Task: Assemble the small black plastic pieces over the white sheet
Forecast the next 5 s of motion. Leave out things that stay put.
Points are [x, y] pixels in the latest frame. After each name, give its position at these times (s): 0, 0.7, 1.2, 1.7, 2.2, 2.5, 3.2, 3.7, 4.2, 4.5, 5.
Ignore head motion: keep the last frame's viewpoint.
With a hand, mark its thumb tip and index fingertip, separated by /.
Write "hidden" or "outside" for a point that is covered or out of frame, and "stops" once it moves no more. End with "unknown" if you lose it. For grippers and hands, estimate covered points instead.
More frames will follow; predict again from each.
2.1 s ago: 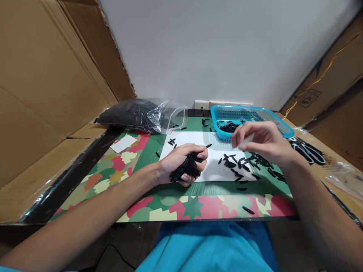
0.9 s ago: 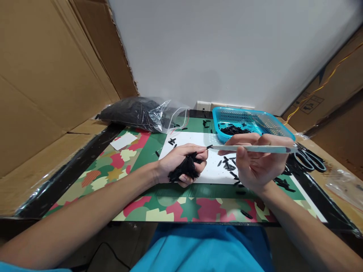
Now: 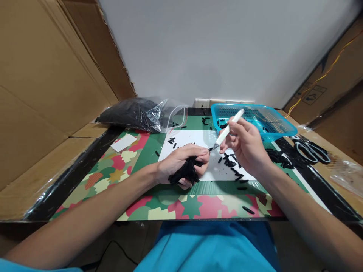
bunch of small black plastic pieces: [185, 172] [185, 170] [183, 170] [185, 168] [184, 167] [183, 168] [184, 167] [184, 165] [185, 165] [185, 163] [178, 150]
white craft knife: [228, 129] [238, 124] hidden hidden hidden hidden hidden hidden hidden [216, 162] [216, 162]
small black plastic piece: [210, 150] [211, 147] [209, 147] [207, 146] [208, 142] [207, 145] [207, 144] [205, 141] [207, 144] [212, 139] hidden
left hand: [209, 149]/[198, 161] [208, 148]/[197, 159] [208, 148]/[196, 159] [207, 146]/[197, 157] [205, 144]/[195, 155] [206, 146]/[197, 157] [205, 145]/[196, 155] [204, 143]/[194, 153] [205, 144]/[196, 154] [204, 142]/[195, 153] [191, 132]/[184, 139]
right hand: [227, 121]/[231, 126] [238, 116]/[237, 118] [210, 153]/[209, 153] [207, 144]/[219, 158] [211, 147]/[211, 142] [210, 147]/[209, 150] [218, 145]/[211, 146] [209, 151]/[206, 143] [211, 146]/[211, 149] [218, 139]/[219, 145] [208, 153]/[209, 154]

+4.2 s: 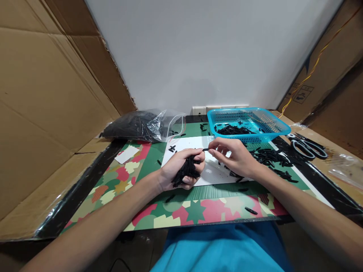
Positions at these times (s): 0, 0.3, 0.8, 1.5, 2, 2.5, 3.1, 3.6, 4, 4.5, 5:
bunch of small black plastic pieces: [187, 171] [186, 169] [179, 158] [177, 158] [188, 172] [190, 177] [190, 171] stops
small black plastic piece: [170, 199] [170, 199] [170, 199] [194, 172] [209, 156] [209, 158] [207, 152] stops
left hand: [204, 150]/[196, 160] [203, 148]/[195, 159] [190, 139]/[184, 146] [188, 137]/[182, 146] [203, 147]/[197, 161] [207, 153]/[198, 165] [205, 150]/[196, 161] stops
right hand: [210, 151]/[210, 154] [216, 144]/[217, 149] [208, 158]/[209, 159] [198, 175]/[197, 178] [212, 157]/[205, 153] [212, 156]/[210, 152] [212, 155]/[212, 158] [213, 155]/[213, 159] [214, 152]/[214, 157] [213, 151]/[212, 153] [211, 157]/[212, 157]

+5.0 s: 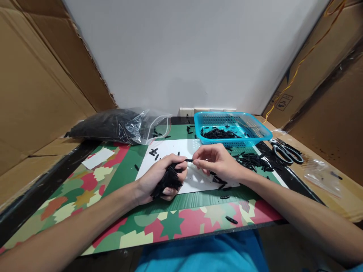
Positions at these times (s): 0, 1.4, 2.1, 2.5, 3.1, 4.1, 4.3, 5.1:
left hand: [186, 157]/[176, 169] [187, 159]/[177, 168] [188, 163]/[178, 168] [188, 165]/[178, 170] [187, 159]/[178, 169] [190, 161]/[183, 171] [189, 160]/[183, 173] [187, 153]/[180, 169]
right hand: [193, 166]/[194, 164] [192, 166]/[194, 165] [194, 164]/[194, 165] [195, 169]/[195, 169] [204, 160]/[210, 161] [187, 175]/[184, 175] [187, 176]/[184, 175] [196, 166]/[195, 169]

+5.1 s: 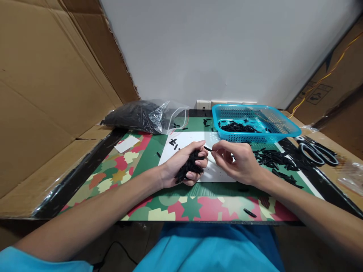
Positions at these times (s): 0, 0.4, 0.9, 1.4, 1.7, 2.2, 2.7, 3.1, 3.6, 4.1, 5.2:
small black plastic piece: [208, 149] [210, 152] [209, 153] [209, 151] [209, 151] [208, 150] [208, 148] [208, 149] [208, 149] [208, 149] [232, 124]
left hand: [206, 142]/[199, 156] [208, 147]/[198, 158] [211, 149]/[203, 158] [207, 146]/[198, 159] stops
right hand: [214, 155]/[213, 157] [213, 156]/[213, 157] [211, 155]/[215, 162] [217, 153]/[212, 156] [211, 153]/[214, 160] [211, 152]/[212, 157] [211, 151]/[212, 155] [212, 152]/[213, 154] [211, 152]/[212, 155] [212, 152]/[213, 155] [231, 128]/[232, 132]

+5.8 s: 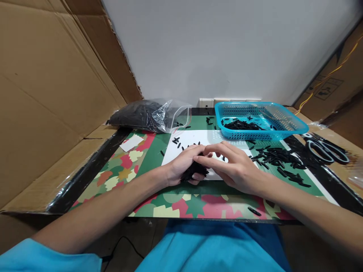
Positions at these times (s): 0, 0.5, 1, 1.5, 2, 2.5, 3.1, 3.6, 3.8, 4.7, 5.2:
right hand: [214, 163]/[196, 162] [218, 150]/[214, 153] [218, 148]/[217, 150] [220, 148]/[216, 149] [219, 148]/[217, 150] [235, 127]/[233, 120] [211, 155]/[209, 157] [215, 148]/[215, 147] [216, 149]/[216, 147] [217, 148]/[217, 152] [218, 148]/[217, 152]

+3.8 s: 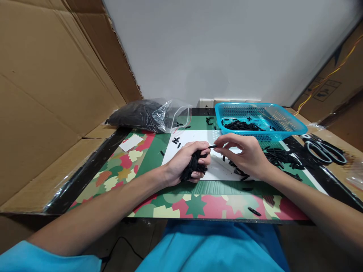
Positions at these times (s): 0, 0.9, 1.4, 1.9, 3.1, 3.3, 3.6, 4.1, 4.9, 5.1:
bunch of small black plastic pieces: [193, 165] [194, 165] [193, 165] [194, 164] [194, 164] [194, 164] [193, 165] [195, 173] [193, 164] [194, 164]
small black plastic piece: [212, 147] [212, 147] [212, 146] [212, 146] [213, 146] [213, 146] [237, 124] hidden hidden hidden
left hand: [211, 143]/[203, 155] [210, 144]/[202, 155] [210, 144]/[201, 155] [209, 144]/[201, 156] [210, 145]/[201, 156] [211, 146]/[202, 156] [210, 146]/[201, 155] [214, 149]/[206, 165] [211, 141]/[204, 154] [211, 142]/[203, 154]
right hand: [217, 149]/[216, 147] [218, 148]/[217, 152] [218, 148]/[217, 152] [219, 148]/[218, 152] [220, 147]/[218, 152] [219, 148]/[218, 152] [238, 129]/[237, 134] [217, 161]/[205, 162] [218, 143]/[221, 148] [216, 145]/[218, 149]

